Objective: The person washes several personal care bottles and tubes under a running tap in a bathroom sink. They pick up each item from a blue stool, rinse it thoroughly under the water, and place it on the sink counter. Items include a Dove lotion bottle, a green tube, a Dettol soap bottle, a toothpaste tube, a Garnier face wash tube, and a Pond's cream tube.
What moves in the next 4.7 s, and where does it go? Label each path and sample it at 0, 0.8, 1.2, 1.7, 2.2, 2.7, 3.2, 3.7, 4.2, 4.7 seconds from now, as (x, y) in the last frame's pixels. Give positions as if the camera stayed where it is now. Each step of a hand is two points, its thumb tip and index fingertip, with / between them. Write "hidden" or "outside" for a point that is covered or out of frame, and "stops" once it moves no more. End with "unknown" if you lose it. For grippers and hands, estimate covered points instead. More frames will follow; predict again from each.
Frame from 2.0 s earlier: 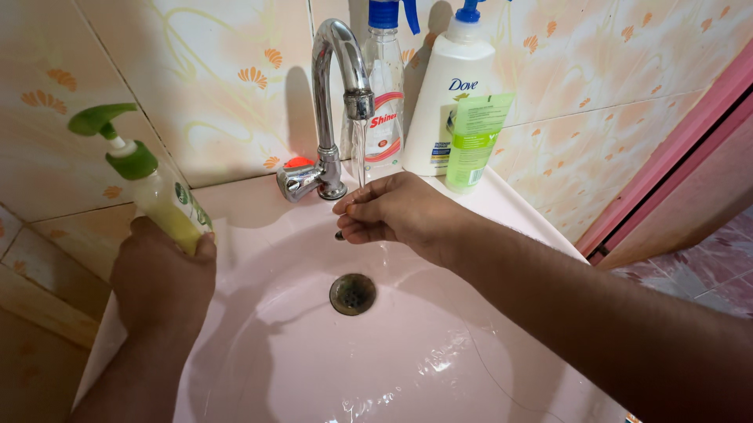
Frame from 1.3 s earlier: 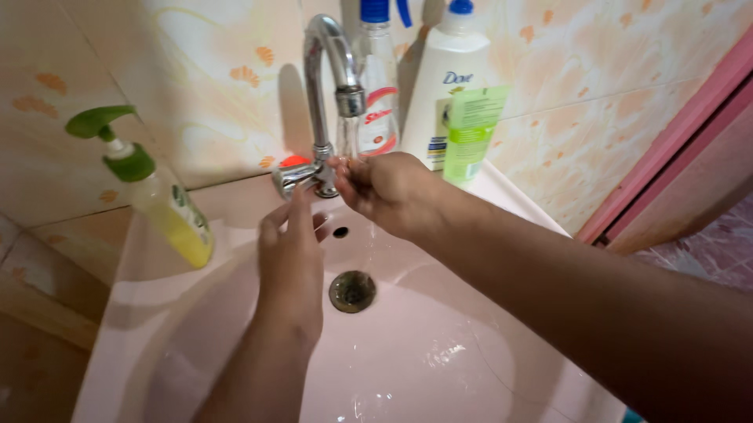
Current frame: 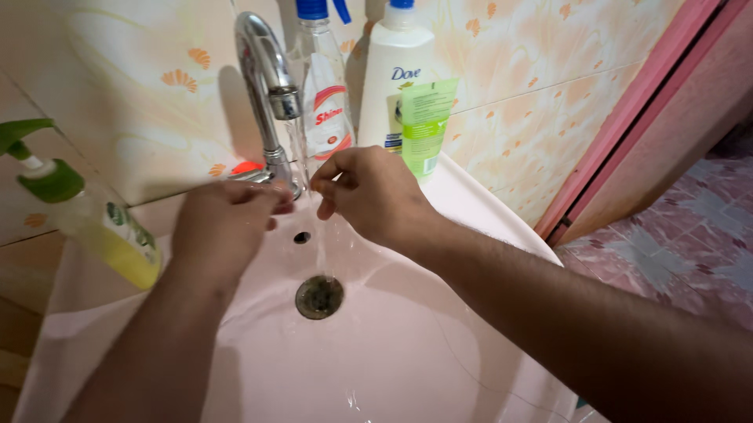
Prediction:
white and orange toothpaste tube: hidden hidden hidden (603, 360) (603, 360) (603, 360) (561, 367) (569, 373) (623, 374) outside
chrome tap knob: (247, 180) (250, 178) (287, 170) stops
left hand: (279, 192)/(284, 199) (243, 173)/(240, 184) (261, 185)/(211, 176) (649, 217)/(636, 206) (675, 287)/(679, 299) (589, 314)/(586, 324) (547, 339)/(543, 348) (539, 351)/(534, 356) (605, 318)/(603, 321) outside/(724, 225)
right hand: (326, 188)/(323, 190) (367, 247)/(360, 253) (429, 255)/(420, 251) (639, 226)/(629, 231) (682, 306)/(673, 310) (628, 374)/(627, 367) (574, 388)/(562, 371) (579, 397)/(566, 381) (639, 380)/(643, 370) outside

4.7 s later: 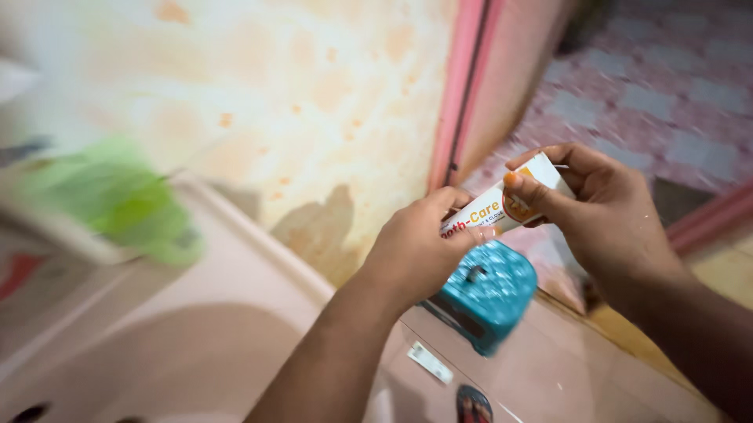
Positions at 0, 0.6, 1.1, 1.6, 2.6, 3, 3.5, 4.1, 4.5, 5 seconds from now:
white and orange toothpaste tube: (494, 208) outside outside outside outside outside outside outside outside outside
left hand: (493, 235)/(475, 211) outside outside outside outside outside outside outside outside outside
right hand: (518, 179)/(517, 174) outside outside outside outside outside outside (36, 357)/(63, 293) (33, 283)/(56, 227) (62, 281)/(82, 234)

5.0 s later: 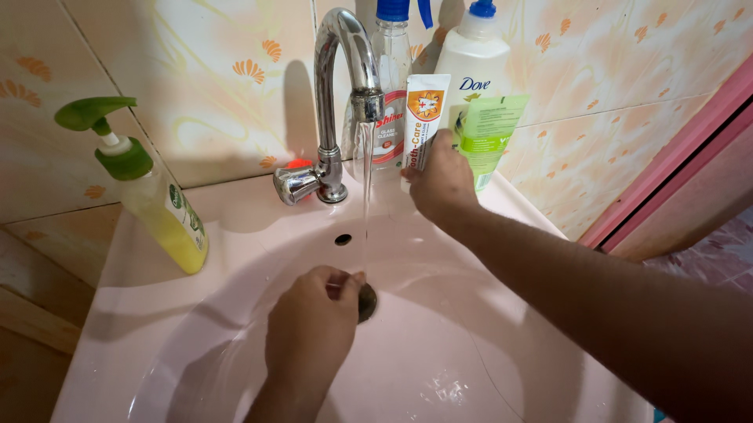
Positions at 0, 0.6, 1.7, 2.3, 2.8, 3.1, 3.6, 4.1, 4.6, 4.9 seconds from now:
white and orange toothpaste tube: (421, 129) (437, 120) stops
chrome tap knob: (295, 183) (296, 179) (297, 179) (309, 172) stops
left hand: (358, 276)/(347, 289) (286, 158)/(288, 188) (305, 197)/(277, 169) (441, 232)/(435, 233) (637, 240)/(620, 240) (722, 259)/(701, 255) (682, 319)/(679, 315) (589, 351)/(587, 346) (561, 370)/(557, 372) (561, 369)/(557, 371)
right hand: (405, 170)/(435, 149) (394, 243)/(404, 238) (371, 265)/(373, 269) (456, 246)/(457, 245) (642, 252)/(640, 255) (735, 269)/(727, 270) (712, 327)/(700, 323) (610, 365)/(599, 343) (582, 386)/(564, 370) (587, 375)/(566, 366)

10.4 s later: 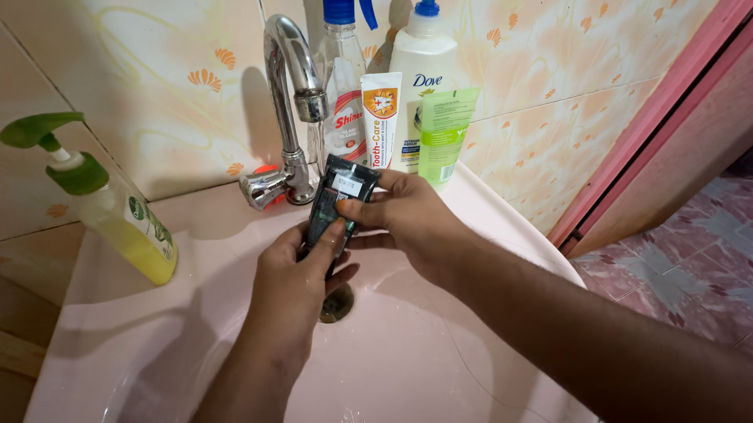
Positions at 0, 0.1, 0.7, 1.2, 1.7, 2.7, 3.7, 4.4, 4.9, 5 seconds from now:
black Garnier face wash tube: (338, 209) (341, 205) (349, 195) (427, 193) (485, 156) (466, 159) stops
left hand: (336, 226)/(345, 232) (331, 221)/(345, 214) (284, 220)/(326, 219) (350, 232)/(347, 238) (367, 226)/(374, 235) (254, 232)/(265, 241) (250, 172)/(256, 183) (261, 184)/(257, 173) (337, 194)/(319, 188) (431, 202)/(416, 201)
right hand: (345, 204)/(341, 194) (348, 194)/(344, 184) (354, 184)/(352, 172) (436, 192)/(435, 169) (494, 157)/(509, 145) (474, 174)/(479, 149) (441, 224)/(448, 223) (441, 234)/(446, 234) (449, 246)/(454, 247) (469, 233)/(469, 235)

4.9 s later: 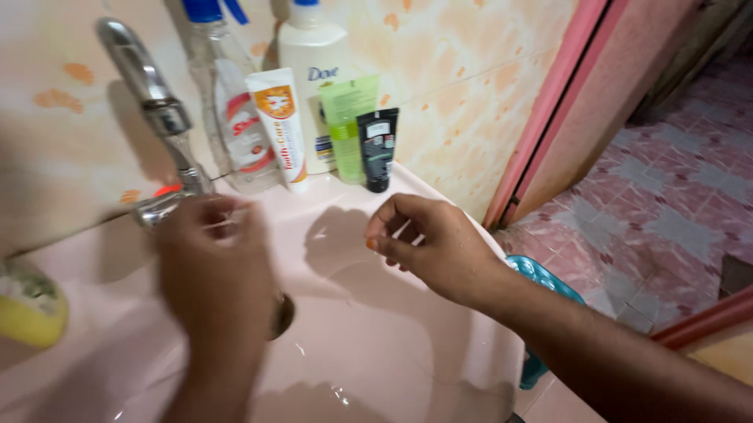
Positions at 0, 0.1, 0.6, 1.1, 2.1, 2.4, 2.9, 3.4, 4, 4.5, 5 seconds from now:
white Pond's cream tube: hidden hidden (481, 379) (481, 379) (481, 379) (480, 370) (486, 367) (554, 297) (660, 154) (493, 222) (294, 268)
left hand: (247, 212)/(224, 209) (344, 203)/(330, 205) (569, 192)/(547, 188) (580, 258)/(567, 255) (456, 365)/(456, 371) (465, 360)/(461, 364) (474, 379)/(464, 386) (524, 288)/(530, 304) (596, 155)/(579, 167) (421, 234)/(421, 243) (156, 232)/(119, 237)
right hand: (372, 244)/(378, 243) (387, 227)/(388, 229) (566, 204)/(562, 207) (583, 264)/(581, 266) (477, 375)/(474, 361) (487, 402)/(473, 376) (485, 376)/(477, 370) (556, 296)/(545, 292) (666, 161)/(615, 161) (516, 226)/(470, 214) (294, 276)/(295, 251)

